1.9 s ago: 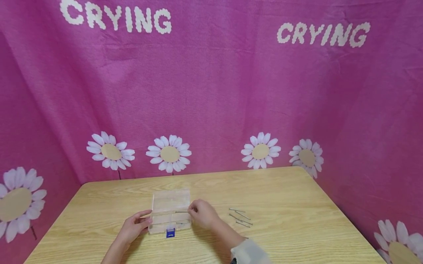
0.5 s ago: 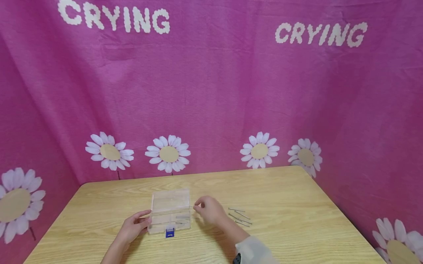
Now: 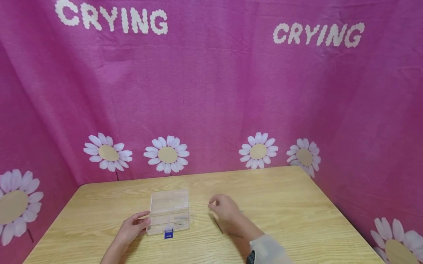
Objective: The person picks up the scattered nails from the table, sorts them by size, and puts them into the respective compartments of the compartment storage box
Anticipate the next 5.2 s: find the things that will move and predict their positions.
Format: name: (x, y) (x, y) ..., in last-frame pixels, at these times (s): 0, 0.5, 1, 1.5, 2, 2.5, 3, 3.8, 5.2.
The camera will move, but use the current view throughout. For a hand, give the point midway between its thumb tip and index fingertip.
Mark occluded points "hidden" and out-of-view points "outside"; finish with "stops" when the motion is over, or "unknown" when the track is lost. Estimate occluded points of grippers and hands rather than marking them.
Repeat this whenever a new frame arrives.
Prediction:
thin metal nail: (241, 224) (241, 224) (241, 224) (241, 224) (241, 224) (241, 224) (241, 224) (241, 224) (205, 217)
right hand: (212, 201) (225, 202) (237, 204) (244, 207) (247, 208) (246, 208) (243, 213) (244, 223) (212, 213)

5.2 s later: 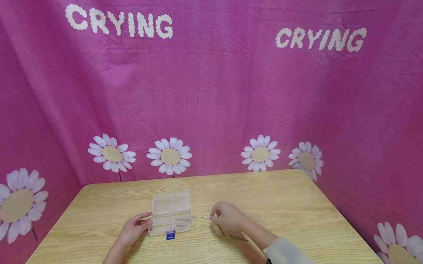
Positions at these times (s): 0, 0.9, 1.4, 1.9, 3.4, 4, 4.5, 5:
thin metal nail: (207, 219) (185, 212) (183, 213) stops
right hand: (214, 215) (195, 210) (191, 210) (188, 210) (220, 219) (236, 221) (244, 220) (250, 219)

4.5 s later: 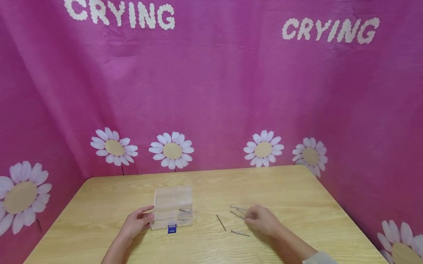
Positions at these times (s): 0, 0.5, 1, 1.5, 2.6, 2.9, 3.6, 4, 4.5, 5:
thin metal nail: (247, 220) (247, 220) (247, 218) (247, 219) (242, 212) (238, 210) (229, 207) (221, 205) (211, 204) (201, 202)
right hand: (245, 216) (252, 215) (252, 217) (251, 217) (248, 211) (243, 208) (235, 204) (227, 203) (218, 200) (208, 199)

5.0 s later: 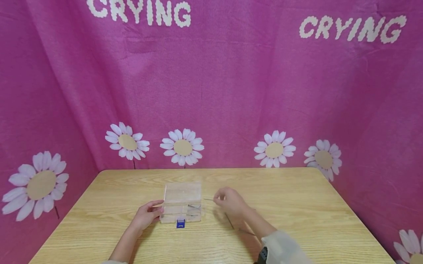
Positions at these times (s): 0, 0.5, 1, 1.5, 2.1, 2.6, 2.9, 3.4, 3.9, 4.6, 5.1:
thin metal nail: (210, 199) (200, 200) (194, 202) (191, 204) (193, 207) stops
thin metal nail: (245, 214) (245, 214) (245, 214) (245, 214) (245, 214) (245, 214) (245, 214) (245, 214) (245, 214) (245, 216) (235, 212)
right hand: (217, 197) (208, 197) (202, 200) (199, 201) (202, 198) (213, 199) (223, 202) (240, 204) (251, 211) (251, 214) (242, 209)

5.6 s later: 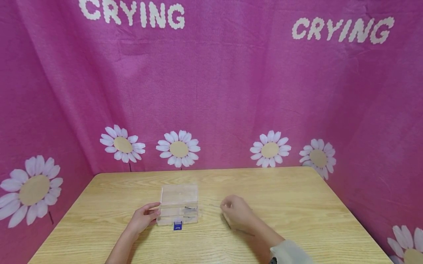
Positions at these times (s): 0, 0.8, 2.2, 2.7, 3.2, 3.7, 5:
thin metal nail: (216, 207) (194, 204) (187, 205) stops
right hand: (224, 204) (204, 202) (197, 203) (197, 203) (202, 201) (213, 201) (251, 208)

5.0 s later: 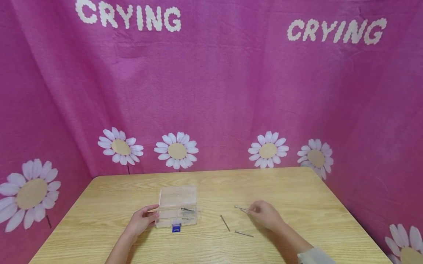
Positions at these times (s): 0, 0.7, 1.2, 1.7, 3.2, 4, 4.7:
thin metal nail: (247, 213) (248, 213) (248, 214) (238, 214) (181, 214) (171, 217) (164, 219)
right hand: (249, 208) (253, 213) (253, 213) (245, 209) (192, 211) (183, 214) (176, 216)

